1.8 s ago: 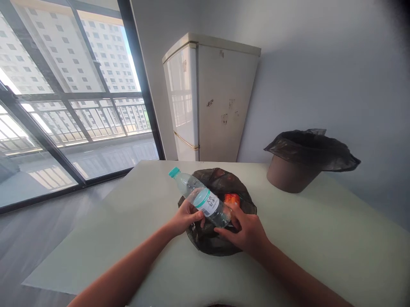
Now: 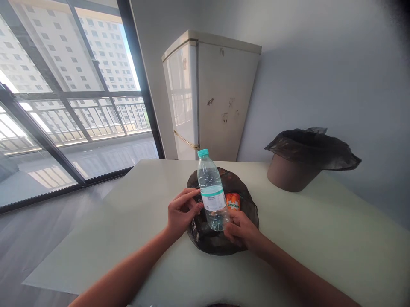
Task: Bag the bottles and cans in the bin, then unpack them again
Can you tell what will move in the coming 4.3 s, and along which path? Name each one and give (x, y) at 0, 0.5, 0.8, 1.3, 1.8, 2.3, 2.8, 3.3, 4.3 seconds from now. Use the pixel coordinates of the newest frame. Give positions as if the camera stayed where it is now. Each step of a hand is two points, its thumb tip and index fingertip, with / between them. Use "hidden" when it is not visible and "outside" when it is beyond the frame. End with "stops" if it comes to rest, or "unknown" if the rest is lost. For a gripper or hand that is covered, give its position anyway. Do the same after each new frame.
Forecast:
right hand: (226, 224)/(212, 216) (225, 226)/(211, 217) (223, 224)/(211, 215) (221, 227)/(211, 218) (221, 228)/(211, 219) (221, 230)/(212, 219) (218, 232)/(220, 226) stops

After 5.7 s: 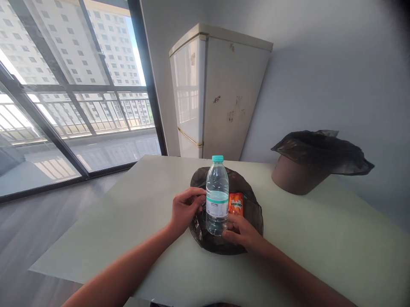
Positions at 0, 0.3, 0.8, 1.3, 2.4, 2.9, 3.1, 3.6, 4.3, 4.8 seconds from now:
clear plastic bottle with teal cap: (217, 196) (217, 197) (218, 192) (203, 184) (149, 163) stops
orange soda can: (236, 205) (236, 205) (236, 205) (236, 205) (234, 208) (234, 210) (233, 208) (245, 204) (225, 214) (193, 177)
left hand: (205, 197)/(206, 195) (204, 196)/(205, 199) (205, 201)/(205, 191) (204, 202)/(199, 183) (157, 172)/(145, 167) (157, 172)/(145, 166) (157, 171)/(144, 166) (153, 169)/(149, 169) (212, 226)/(217, 203) (194, 187)/(190, 175)
right hand: (223, 234)/(214, 225) (222, 236)/(217, 231) (221, 229)/(218, 217) (221, 227)/(222, 212) (251, 213)/(229, 201) (242, 213)/(231, 199) (239, 215)/(232, 198) (239, 213)/(242, 194) (228, 229)/(223, 205) (231, 214)/(229, 199)

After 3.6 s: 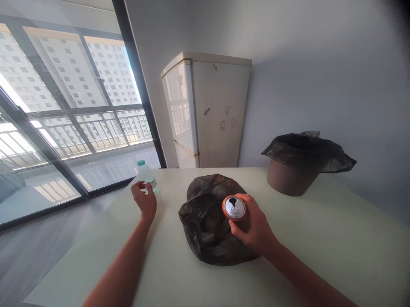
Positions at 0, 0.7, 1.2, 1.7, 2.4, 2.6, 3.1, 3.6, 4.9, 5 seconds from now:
orange soda can: (236, 211) (215, 222) (185, 188) (174, 186) stops
left hand: (150, 183)/(146, 183) (206, 236)/(211, 212) (188, 198)/(185, 186) (180, 191)/(173, 186) (173, 187)/(166, 182) (180, 190)/(181, 190) (198, 207)/(200, 203) (195, 200)/(196, 202) (199, 207)/(204, 208) (199, 207)/(204, 208)
right hand: (233, 220)/(234, 201) (222, 238)/(217, 214) (225, 222)/(223, 207) (225, 218)/(231, 228) (227, 218)/(226, 225) (227, 218)/(223, 220) (230, 216)/(222, 207) (232, 213)/(224, 205) unknown

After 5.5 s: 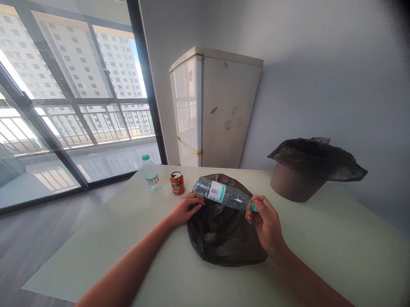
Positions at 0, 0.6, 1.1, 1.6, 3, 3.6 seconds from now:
clear plastic bottle with teal cap: (222, 194) (208, 219) (201, 233) (166, 186) (137, 191) (132, 199)
left hand: (202, 206)/(206, 206) (195, 203)/(207, 209) (191, 229)/(210, 230) (163, 199)/(172, 179) (143, 178)/(130, 174) (127, 176)/(119, 170)
right hand: (255, 200)/(252, 204) (240, 210)/(236, 204) (234, 220)/(228, 208) (237, 208)/(239, 225) (231, 220)/(238, 231) (231, 220)/(237, 231)

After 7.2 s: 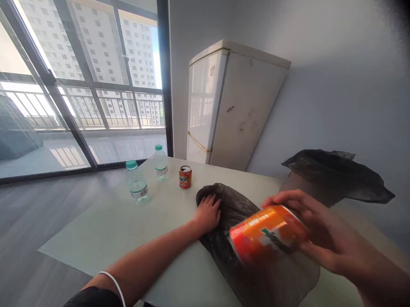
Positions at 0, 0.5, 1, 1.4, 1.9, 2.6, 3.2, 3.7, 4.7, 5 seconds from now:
orange soda can: (268, 236) (174, 192) (172, 196) stops
black plastic trash bag: (247, 230) (244, 240) (241, 250) (250, 247) (255, 257) (246, 256) (246, 255) (236, 226) (233, 222) (232, 222)
right hand: (287, 238)/(274, 206) (170, 196)/(174, 179) (163, 199)/(171, 183) (225, 193)/(223, 194) (256, 211)/(255, 213) (258, 208)/(260, 220) (255, 201)/(250, 198) (275, 192)/(272, 192) (292, 193)/(282, 194) (285, 192)/(274, 192)

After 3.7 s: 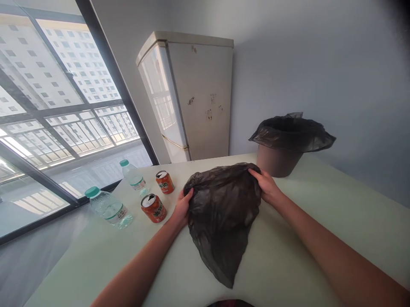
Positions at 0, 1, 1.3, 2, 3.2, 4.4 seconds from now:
black plastic trash bag: (223, 213) (220, 210) (219, 211) (224, 210) (187, 218) (234, 188)
left hand: (195, 187)/(195, 186) (189, 188)/(186, 184) (188, 189)/(187, 184) (187, 189)/(186, 185) (212, 213)/(216, 210) (203, 213)/(208, 212)
right hand: (247, 169)/(246, 170) (260, 166)/(253, 170) (253, 167)/(246, 170) (266, 165)/(262, 165) (215, 223)/(204, 229) (273, 160)/(277, 160)

